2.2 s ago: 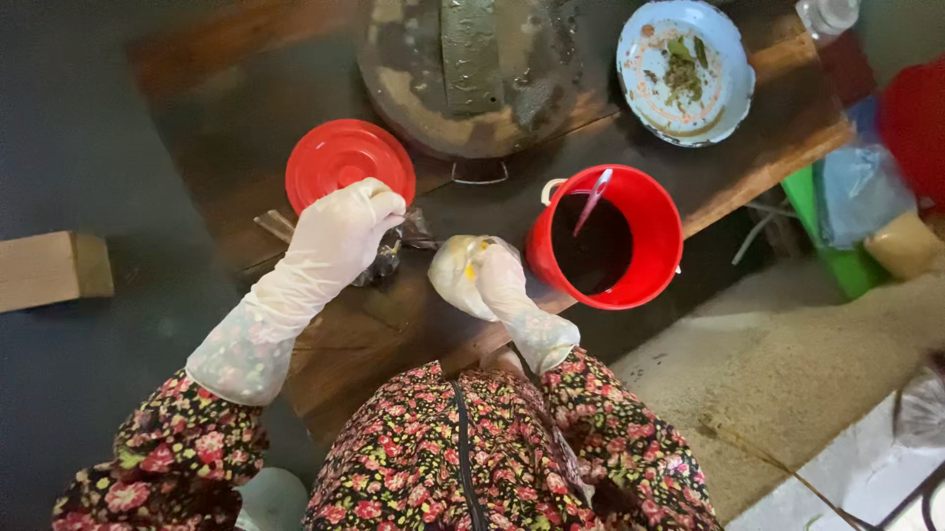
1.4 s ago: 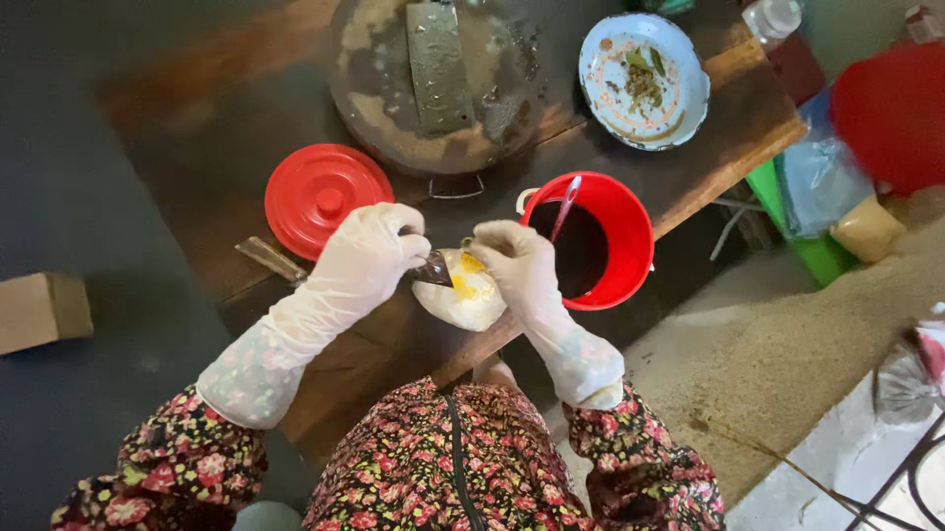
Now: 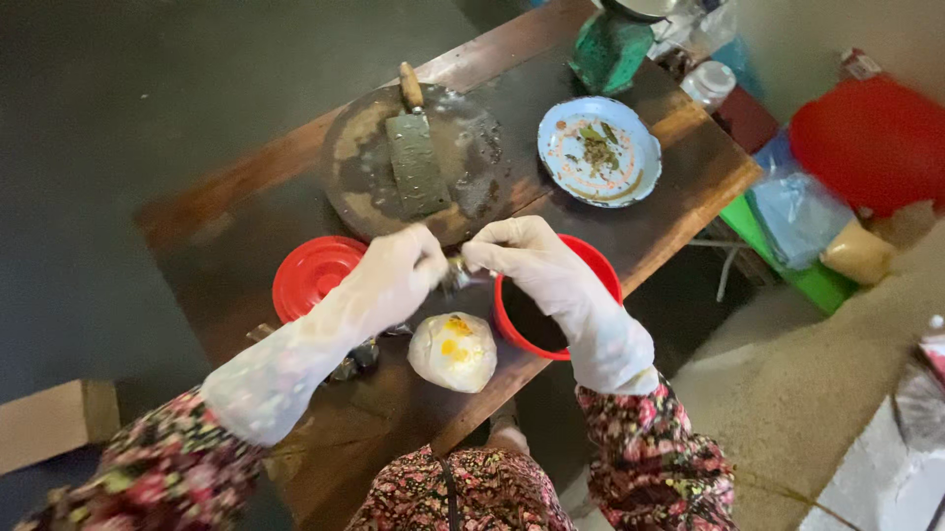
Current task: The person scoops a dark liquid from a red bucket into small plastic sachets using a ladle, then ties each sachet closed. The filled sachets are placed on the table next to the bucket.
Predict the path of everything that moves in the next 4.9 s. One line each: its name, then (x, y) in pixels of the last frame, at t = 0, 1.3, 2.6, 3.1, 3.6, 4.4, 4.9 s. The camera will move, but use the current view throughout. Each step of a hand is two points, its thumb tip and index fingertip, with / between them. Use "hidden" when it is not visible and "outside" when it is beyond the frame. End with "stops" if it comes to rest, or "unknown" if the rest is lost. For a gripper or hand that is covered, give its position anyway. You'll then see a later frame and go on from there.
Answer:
small plastic sachet of dark liquid: (458, 274) (412, 226) (412, 265) (415, 255) (398, 282) (377, 316) (377, 316)
yellow rubber band: (455, 258) (410, 238) hidden (412, 280) hidden hidden hidden
plastic bag of sachets and rubber bands: (452, 351) (452, 351) (452, 351) (452, 351) (452, 351) (441, 332) (431, 329)
left hand: (443, 261)/(440, 260) (394, 246)/(404, 243) (395, 263)/(392, 260) (374, 261)/(325, 212) (365, 286)/(361, 255) (405, 326)/(381, 304) (413, 320)/(404, 301)
right hand: (473, 258)/(473, 275) (415, 254)/(403, 239) (406, 265)/(393, 246) (397, 248)/(396, 250) (350, 256)/(351, 254) (429, 341)/(419, 334) (409, 342)/(420, 339)

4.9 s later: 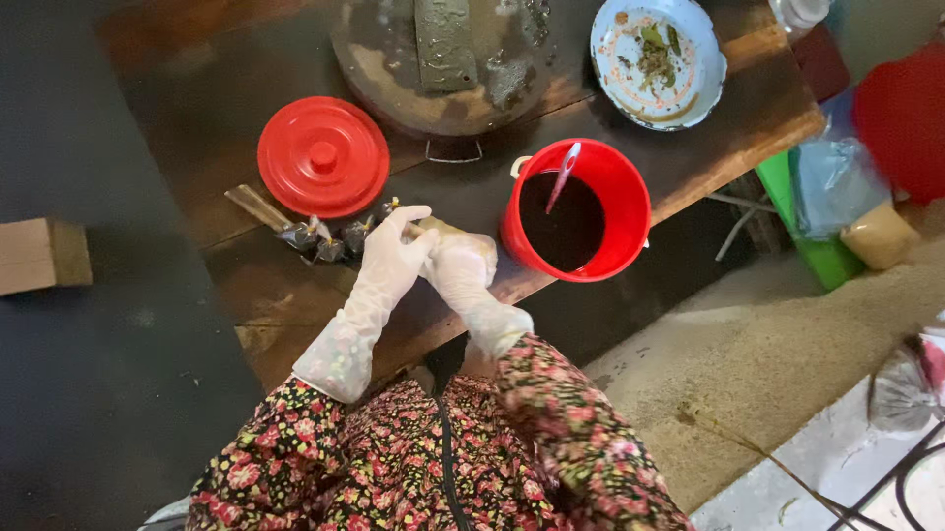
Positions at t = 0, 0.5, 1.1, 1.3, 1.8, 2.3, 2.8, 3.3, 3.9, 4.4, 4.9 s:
small clear plastic sachet: hidden hidden (494, 216) (511, 215) (572, 219) (580, 227) (592, 230) (556, 161) (553, 149) (609, 167) (561, 149)
metal ladle: (563, 177) (563, 177) (563, 177) (563, 177) (563, 177) (563, 177) (563, 177) hidden hidden hidden (580, 189)
plastic bag of sachets and rubber bands: (447, 248) (452, 253) (479, 259) (496, 263) stops
left hand: (432, 237)/(425, 213) (429, 212)/(410, 181) (474, 240)/(474, 247) (497, 220)/(486, 239) (573, 209)/(562, 224) (596, 192)/(595, 182) (596, 175)/(586, 185) (543, 159)/(528, 132) (537, 165)/(547, 163) (585, 167)/(596, 153) (540, 133)/(547, 124)
right hand: (419, 254)/(430, 253) (478, 231)/(468, 224) (512, 215)/(513, 230) (528, 202)/(528, 223) (602, 189)/(588, 196) (614, 203)/(619, 201) (630, 206)/(617, 204) (578, 174)/(576, 158) (555, 175)/(568, 170) (622, 187)/(620, 165) (590, 176)/(593, 172)

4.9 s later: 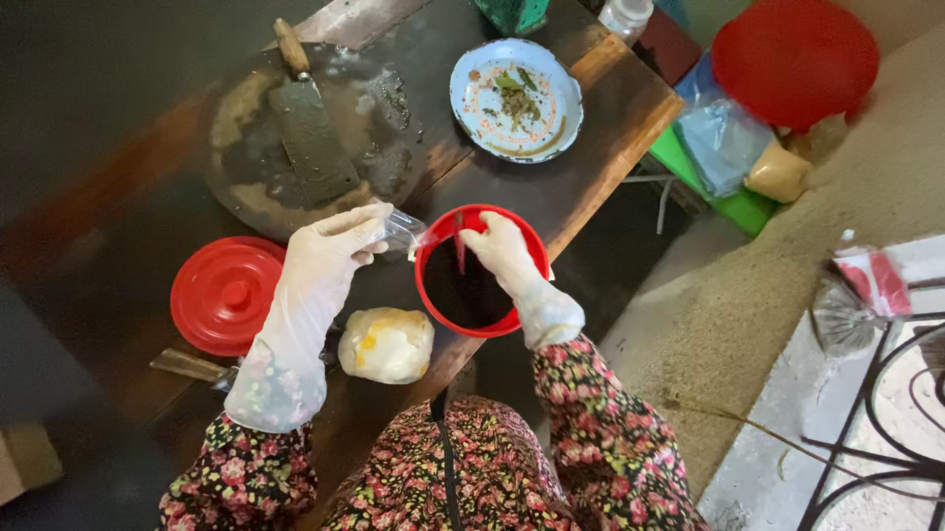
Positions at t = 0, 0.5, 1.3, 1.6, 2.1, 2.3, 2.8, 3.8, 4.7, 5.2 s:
small clear plastic sachet: (403, 232) (384, 247) (410, 249) (411, 250) (417, 252) (425, 253) (466, 262) (486, 253) (471, 247) (474, 241)
metal ladle: (459, 245) (461, 286) (504, 270) (504, 277) (528, 275) (530, 279) (568, 280) (552, 289) (507, 279) (511, 227)
left hand: (374, 228)/(382, 214) (372, 245)/(374, 231) (415, 257)/(419, 236) (414, 268)/(417, 241) (423, 276)/(425, 241) (431, 276)/(431, 239) (471, 280)/(474, 257) (491, 269)/(495, 255) (471, 267)/(468, 232) (467, 262)/(472, 244)
right hand: (458, 233)/(463, 227) (476, 277)/(480, 279) (512, 279)/(510, 263) (521, 309)/(513, 289) (566, 281)/(560, 271) (588, 285)/(581, 275) (652, 291)/(642, 279) (599, 378)/(592, 344) (501, 273)/(497, 269) (488, 248)/(493, 262)

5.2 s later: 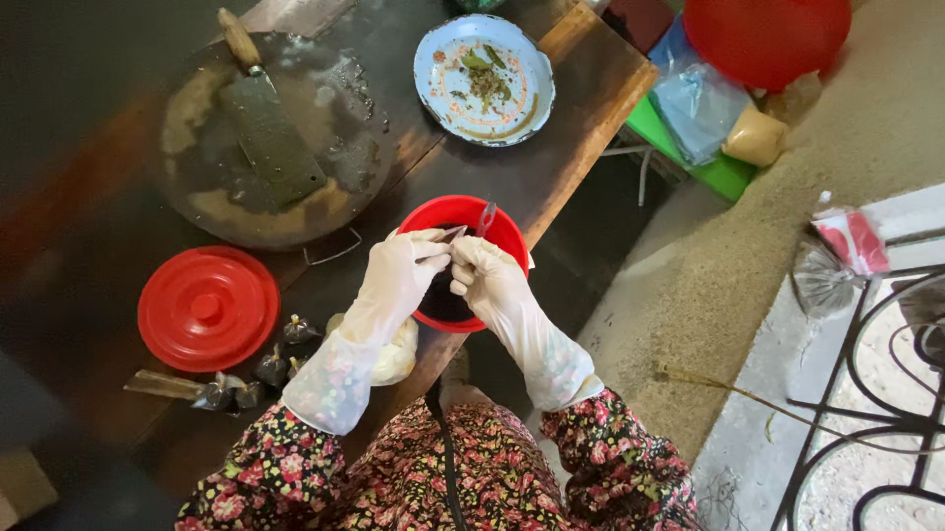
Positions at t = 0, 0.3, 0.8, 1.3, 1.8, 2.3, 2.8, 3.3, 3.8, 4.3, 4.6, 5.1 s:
small clear plastic sachet: (449, 237) (452, 248) (453, 246) (457, 279) (454, 255) (458, 257) (475, 270) (494, 240) (475, 246) (466, 222) (485, 211) (487, 243)
left hand: (444, 260)/(447, 241) (435, 252)/(429, 250) (432, 236)/(427, 207) (455, 278)/(455, 273) (447, 244)/(442, 221) (444, 261)/(453, 243) (470, 254)/(471, 246) (487, 227)/(482, 167) (489, 239)/(482, 222) (466, 198)/(468, 197) (489, 191)/(497, 196) (490, 219)/(494, 219)
right hand: (465, 244)/(471, 257) (466, 247)/(467, 252) (472, 256)/(477, 255) (472, 247)/(474, 233) (473, 249)/(472, 243) (482, 259)/(472, 251) (484, 258)/(491, 251) (501, 225)/(503, 227) (490, 215)/(493, 212) (483, 213)/(495, 175) (493, 222)/(513, 192) (481, 197)/(463, 248)

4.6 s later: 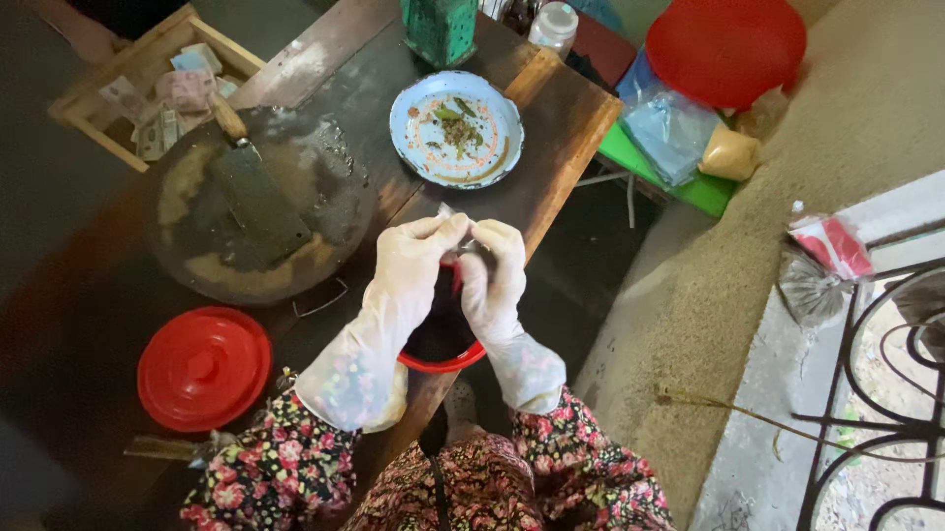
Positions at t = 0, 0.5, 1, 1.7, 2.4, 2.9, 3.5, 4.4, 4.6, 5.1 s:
small clear plastic sachet: (456, 239) (462, 270) (433, 274) (445, 272) (434, 296) (447, 283) (431, 293) (351, 326) (297, 330) (314, 370)
plastic bag of sachets and rubber bands: (385, 401) (385, 401) (385, 401) (385, 401) (385, 401) (385, 401) (385, 401) (385, 401) (385, 401) (369, 375)
left hand: (460, 221)/(468, 225) (461, 247)/(465, 246) (443, 236)/(451, 244) (447, 273)/(448, 231) (446, 271)/(453, 265) (435, 273)/(435, 269) (425, 276)/(422, 273) (350, 323)/(340, 315) (289, 328)/(276, 327) (299, 367)/(290, 362)
right hand: (462, 249)/(480, 220) (454, 227)/(440, 276) (459, 259)/(451, 225) (471, 273)/(474, 269) (469, 271)/(453, 253) (450, 262)/(448, 257) (438, 282)/(430, 274) (359, 319)/(352, 311) (377, 356)/(371, 346) (355, 377)/(359, 375)

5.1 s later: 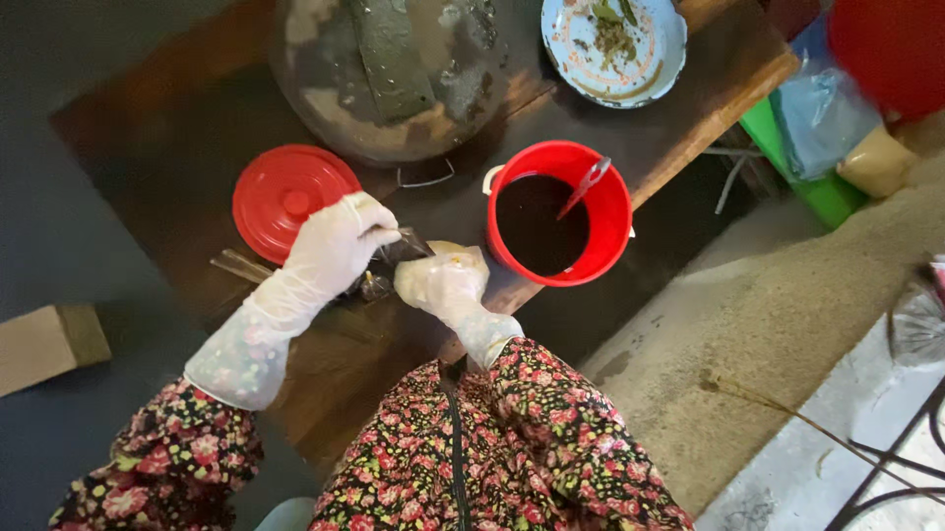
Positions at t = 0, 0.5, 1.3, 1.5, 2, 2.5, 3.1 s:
small clear plastic sachet: (406, 246) (414, 253) (424, 272) (442, 273) (456, 254) (566, 241) (500, 161)
yellow rubber band: hidden hidden (459, 265) (448, 243) (468, 230) (537, 227) (485, 175)
left hand: (394, 238)/(387, 230) (400, 245)/(398, 238) (417, 267)/(413, 258) (432, 270)/(433, 258) (450, 249)/(447, 243) (543, 221)/(533, 232) (469, 165)/(473, 169)
right hand: (417, 274)/(419, 273) (440, 277)/(447, 279) (458, 265)/(465, 254) (457, 250)/(465, 227) (490, 236)/(483, 230) (534, 212)/(503, 217) (505, 190)/(495, 180)

